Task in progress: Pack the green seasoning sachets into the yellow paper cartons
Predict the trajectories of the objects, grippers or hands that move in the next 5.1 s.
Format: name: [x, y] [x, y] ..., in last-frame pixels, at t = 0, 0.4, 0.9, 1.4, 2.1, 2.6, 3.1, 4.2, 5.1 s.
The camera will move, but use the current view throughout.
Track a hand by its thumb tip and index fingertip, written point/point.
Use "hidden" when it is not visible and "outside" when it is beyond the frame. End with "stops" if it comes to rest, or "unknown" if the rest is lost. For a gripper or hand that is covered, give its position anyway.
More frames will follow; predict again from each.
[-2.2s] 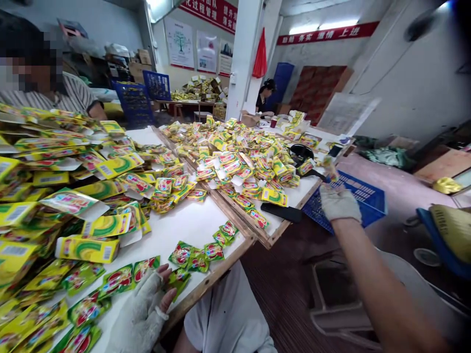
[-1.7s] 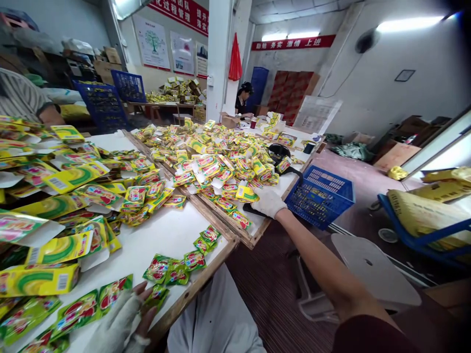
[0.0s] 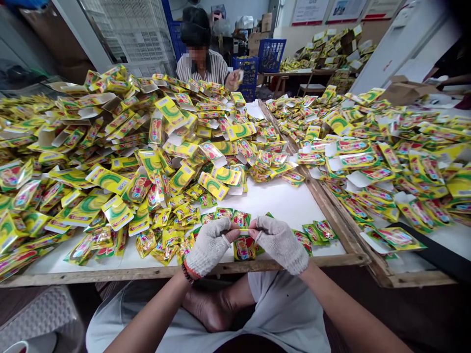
yellow paper carton: [244, 245] [244, 246] [271, 240] [438, 257] [367, 294] [372, 305] outside hidden hidden
yellow paper carton: [398, 238] [398, 238] [398, 238] [398, 238] [398, 238] [398, 238] [398, 238] [398, 238] [306, 231]
left hand: [239, 230]/[238, 233] [236, 238]/[241, 236] [257, 244]/[271, 238] [306, 244]/[300, 224] [379, 289]/[371, 268] [378, 310]/[370, 284] outside/[369, 339] [339, 264]/[332, 251] [322, 239]/[306, 221]
right hand: [251, 230]/[249, 231] [253, 233]/[251, 237] [274, 241]/[270, 229] outside/[469, 260] [391, 292]/[388, 270] [398, 297]/[378, 273] [397, 337]/[371, 316] outside [330, 232]/[329, 211]

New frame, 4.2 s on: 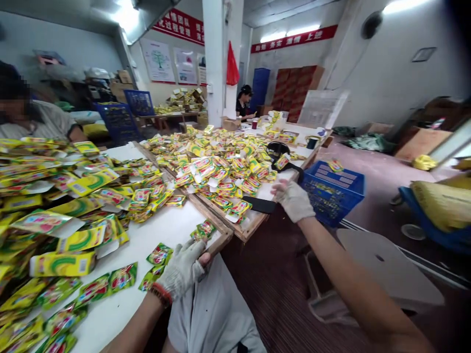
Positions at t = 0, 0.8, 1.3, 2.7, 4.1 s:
yellow paper carton: [237, 208] [187, 244] [175, 266] [272, 169] hidden
left hand: [205, 255]/[206, 246] [180, 247]/[169, 240] [161, 258]/[162, 252] [170, 268]/[168, 256] [191, 263]/[192, 251]
right hand: [277, 185]/[269, 185] [188, 237]/[185, 221] [174, 251]/[170, 247] [262, 174]/[260, 174] [230, 207]/[231, 204]

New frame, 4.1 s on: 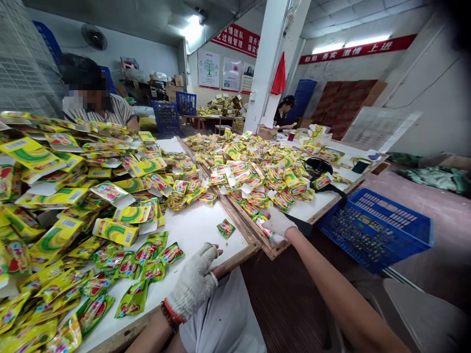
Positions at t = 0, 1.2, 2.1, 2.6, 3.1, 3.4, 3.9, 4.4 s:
yellow paper carton: [264, 226] [192, 265] [191, 267] [195, 256] [183, 248] stops
yellow paper carton: hidden hidden hidden hidden [262, 219] [205, 253] [191, 267] [190, 272]
right hand: [263, 218]/[264, 214] [205, 247]/[205, 246] [204, 248]/[203, 253] [226, 235]/[222, 227] [256, 226]/[258, 218] [218, 256]/[220, 239] [197, 254]/[193, 255] [195, 256]/[193, 260]

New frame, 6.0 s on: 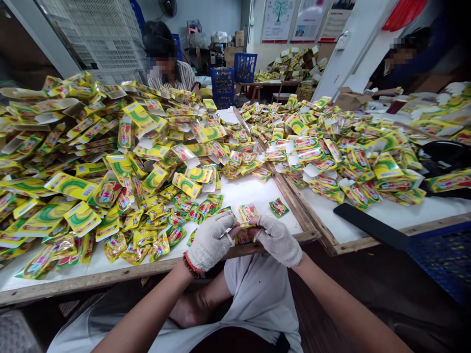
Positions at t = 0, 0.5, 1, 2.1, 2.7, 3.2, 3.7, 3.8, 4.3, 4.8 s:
yellow paper carton: [245, 234] [243, 235] [251, 220] [248, 207] stops
yellow paper carton: hidden hidden hidden [229, 230] [224, 235] [225, 236] [253, 217] [252, 215] [247, 212] [241, 209]
yellow paper carton: hidden hidden hidden hidden hidden hidden hidden hidden [241, 216] [226, 230]
left hand: [240, 227]/[238, 229] [235, 238]/[239, 233] [248, 200]/[247, 191] [224, 229]/[224, 222] [220, 226]/[221, 230] [219, 236]/[224, 232] [251, 205]/[248, 192] [251, 208]/[249, 195] [245, 224]/[239, 205] [220, 229]/[220, 214]
right hand: [254, 228]/[248, 222] [252, 230]/[247, 222] [311, 187]/[313, 179] [238, 224]/[234, 221] [231, 224]/[230, 225] [233, 228]/[230, 229] [303, 185]/[299, 174] [317, 178]/[314, 170] [246, 215]/[244, 210] [236, 227]/[234, 217]

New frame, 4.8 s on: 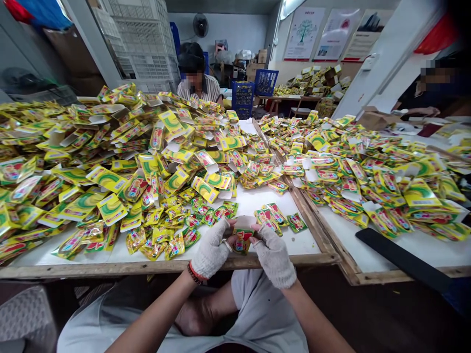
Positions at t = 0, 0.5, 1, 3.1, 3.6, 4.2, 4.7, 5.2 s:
yellow paper carton: [276, 214] [276, 214] [276, 214] [293, 261] hidden hidden hidden hidden
yellow paper carton: [267, 218] [267, 218] [267, 218] [294, 262] hidden hidden hidden hidden
yellow paper carton: [262, 221] [262, 221] [262, 221] [300, 251] hidden hidden hidden hidden
yellow paper carton: [242, 238] [241, 241] [240, 244] [312, 257] hidden hidden hidden hidden
left hand: [236, 237]/[237, 222] [236, 233]/[239, 231] [237, 235]/[237, 234] unknown
right hand: [252, 237]/[250, 227] [250, 233]/[250, 220] [246, 235]/[243, 233] [324, 276]/[290, 258] unknown

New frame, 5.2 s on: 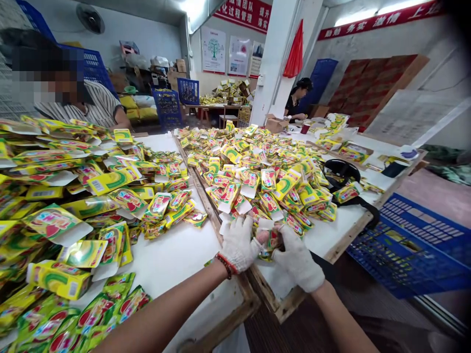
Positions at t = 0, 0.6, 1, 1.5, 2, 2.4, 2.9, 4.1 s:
yellow paper carton: [268, 238] [179, 324] [164, 336] [160, 343] [162, 344] [163, 315] hidden hidden
yellow paper carton: hidden [268, 250] [268, 250] [268, 250] [268, 250] [269, 250] [204, 305] [196, 312]
left hand: [265, 232]/[252, 213] [166, 317]/[163, 288] [155, 322]/[160, 314] [155, 322]/[159, 322] [152, 344]/[160, 347] [173, 297]/[176, 279] [200, 301]/[194, 295] [189, 301]/[194, 303]
right hand: [277, 246]/[273, 226] [196, 316]/[194, 297] [182, 308]/[179, 303] [173, 312]/[170, 314] [174, 334]/[164, 327] [270, 246]/[267, 232] [221, 296]/[219, 288] [209, 293]/[205, 293]

